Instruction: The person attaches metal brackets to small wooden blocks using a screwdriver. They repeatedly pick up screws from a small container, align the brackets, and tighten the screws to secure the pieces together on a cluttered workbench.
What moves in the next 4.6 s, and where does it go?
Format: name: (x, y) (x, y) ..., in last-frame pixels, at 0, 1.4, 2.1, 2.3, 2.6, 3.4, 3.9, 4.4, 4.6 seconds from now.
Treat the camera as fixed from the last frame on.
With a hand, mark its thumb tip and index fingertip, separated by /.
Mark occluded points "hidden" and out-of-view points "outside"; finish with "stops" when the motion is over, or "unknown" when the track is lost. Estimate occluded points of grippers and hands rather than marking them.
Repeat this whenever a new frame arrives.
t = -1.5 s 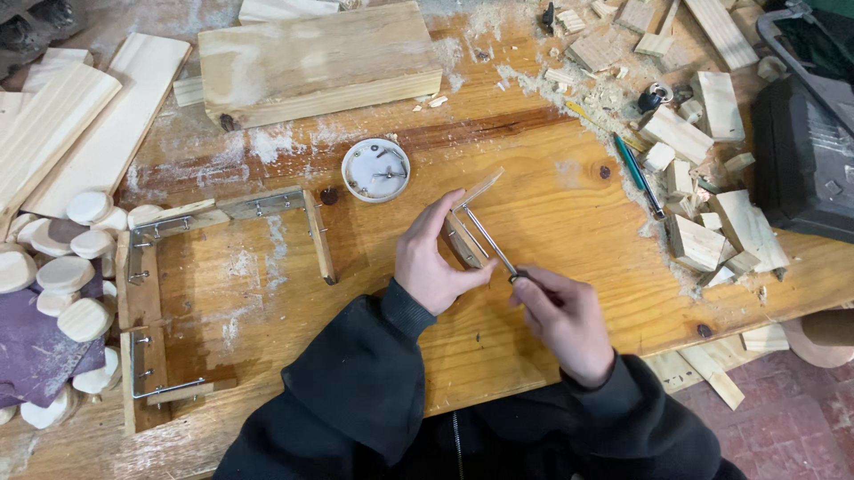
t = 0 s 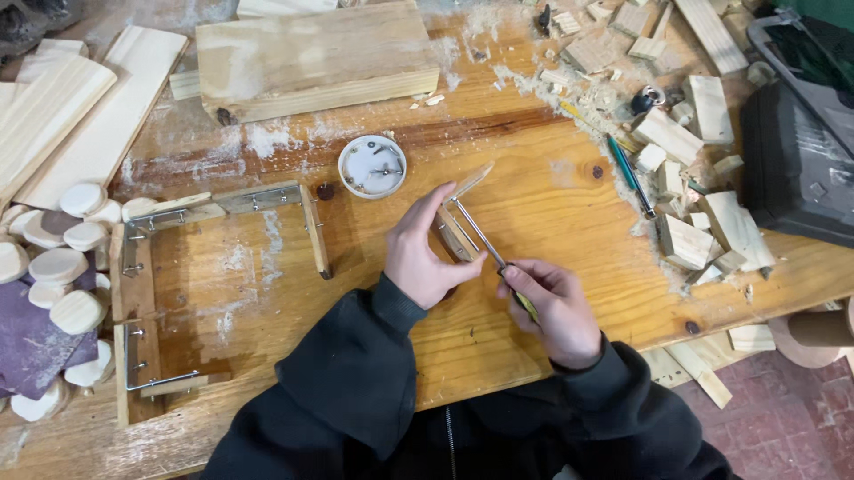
L-shaped wooden piece with metal bracket: (452, 213) (500, 268) (495, 272) (482, 294) (478, 308) (462, 289) (445, 258) (431, 227) (432, 230)
black and yellow screwdriver: (502, 267) (565, 243) stops
left hand: (483, 258)/(454, 182) (492, 299)/(498, 241) (479, 285)/(495, 245) (485, 276)/(493, 262) (488, 292)/(492, 281) (469, 267)/(463, 260) (440, 243)/(438, 231) (417, 218)/(421, 210) (418, 220)/(421, 213)
right hand: (510, 267)/(499, 271) (527, 258)/(529, 244) (520, 261)/(523, 246) (507, 276)/(505, 258) (500, 286)/(493, 268) (514, 280)/(517, 258) (450, 201)/(441, 196) (397, 143)/(386, 147) (398, 146)/(385, 150)

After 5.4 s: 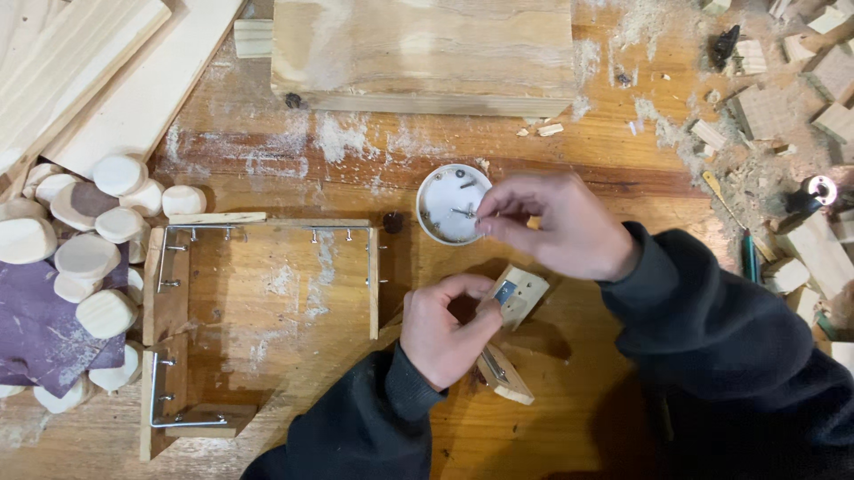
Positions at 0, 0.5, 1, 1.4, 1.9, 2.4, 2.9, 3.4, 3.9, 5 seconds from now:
L-shaped wooden piece with metal bracket: (507, 317) (504, 323) (511, 329) (519, 330) (522, 336) (517, 347) (518, 348) (523, 368) (514, 350) (497, 339)
black and yellow screwdriver: (658, 377) (658, 377) (658, 377) (658, 377) (658, 377) (658, 377) (658, 377) (661, 376) (606, 406) (598, 419)
small metal screw: (478, 221) (521, 285) (520, 294) (531, 308) (541, 316) (539, 320) (545, 333) (549, 353) (541, 333) (525, 327)
left hand: (489, 303)/(495, 294) (491, 305)/(494, 291) (504, 309)/(506, 296) (516, 313)/(515, 296) (527, 326)/(521, 305) (521, 332)/(528, 313) (533, 343)/(533, 319) (531, 362)/(539, 340) (528, 346)/(527, 319) (511, 336)/(517, 309)
right hand: (485, 227)/(478, 218) (531, 291)/(517, 273) (539, 297)/(523, 307) (555, 312)/(538, 327) (558, 326)/(548, 334) (547, 331)/(542, 331) (551, 366)/(557, 350) (641, 408)/(672, 395) (632, 439)/(616, 416) (599, 437)/(606, 430)

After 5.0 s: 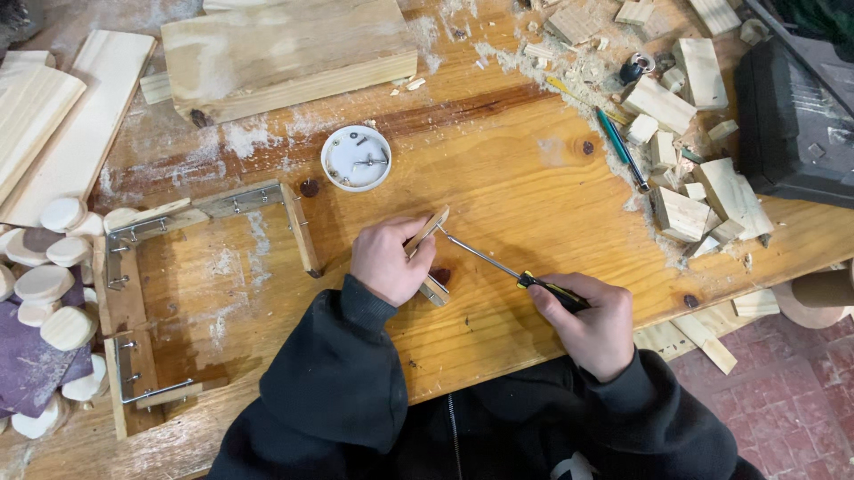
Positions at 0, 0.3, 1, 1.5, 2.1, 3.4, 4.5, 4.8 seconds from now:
black and yellow screwdriver: (524, 279) (521, 278) (516, 282) (515, 284) (516, 282) (514, 289) (513, 294) (521, 285)
left hand: (431, 239)/(431, 218) (434, 238)/(430, 221) (434, 240)/(433, 227) (435, 241)/(434, 221) (435, 238)/(432, 219) (432, 241)/(433, 242) stops
right hand: (528, 290)/(531, 282) (528, 288)/(530, 280) (519, 290)/(522, 288) (513, 300)/(528, 294) (522, 290)/(530, 281) (515, 300)/(515, 299) (523, 297)/(508, 294) (519, 298)/(516, 283)

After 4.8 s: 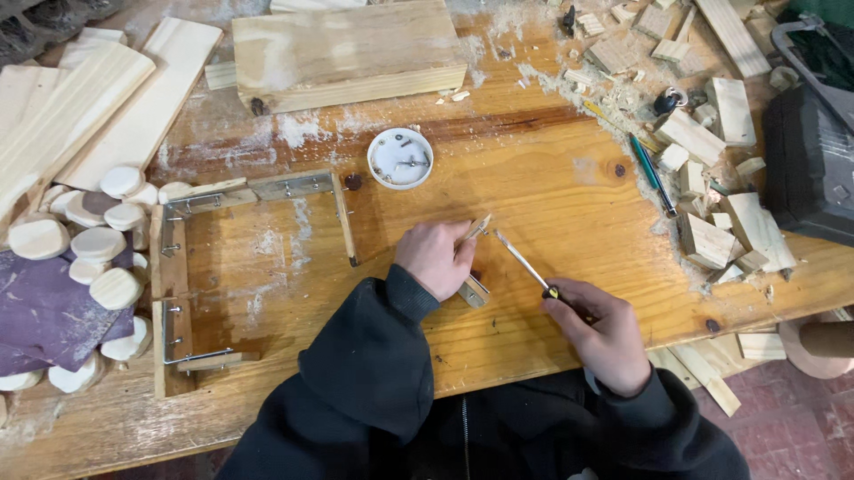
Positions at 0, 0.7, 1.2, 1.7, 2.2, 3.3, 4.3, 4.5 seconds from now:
black and yellow screwdriver: (550, 291) (548, 292) (545, 293) (546, 297) (543, 291) (532, 296) (544, 301) (545, 302)

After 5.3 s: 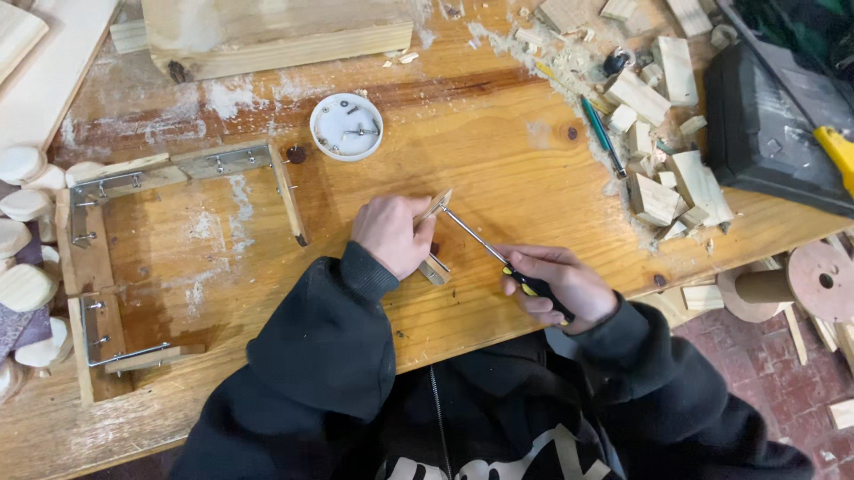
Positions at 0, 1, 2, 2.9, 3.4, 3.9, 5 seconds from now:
L-shaped wooden piece with metal bracket: (431, 237) (435, 238) (436, 235) (436, 235) (433, 237) (432, 237) (445, 256)
black and yellow screwdriver: (507, 267) (504, 256) (500, 268) (502, 261) (504, 262) (528, 255) (551, 218)
left hand: (433, 224)/(428, 218) (437, 223)/(428, 226) (436, 221)/(424, 226) (438, 222)/(436, 212) (432, 220)/(422, 227) (440, 225)/(435, 221) (403, 271)/(415, 234)
right hand: (513, 260)/(489, 249) (502, 274)/(497, 254) (492, 275)/(490, 254) (494, 274)/(491, 252) (505, 257)/(487, 250) (526, 266)/(526, 251) (484, 269)/(475, 260)

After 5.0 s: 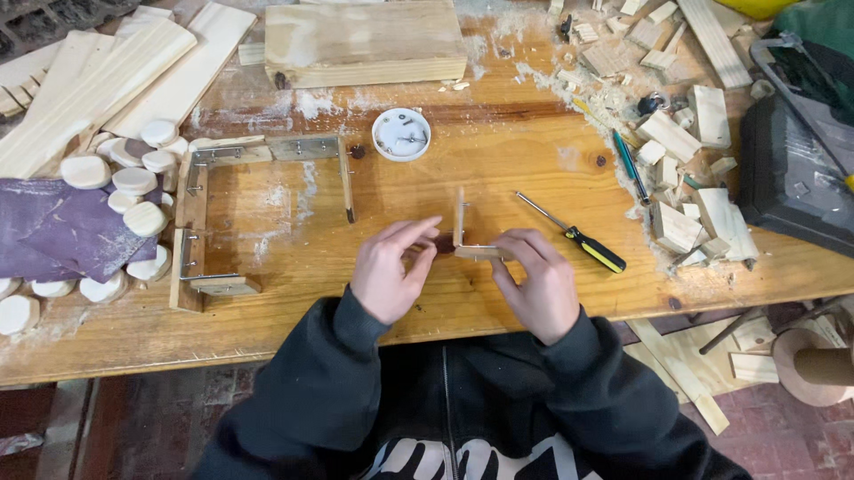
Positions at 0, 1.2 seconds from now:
L-shaped wooden piece with metal bracket: (464, 243) (321, 278)
left hand: (427, 249)/(442, 219) (283, 310)/(264, 292)
right hand: (497, 259)/(490, 248) (352, 260)/(344, 232)

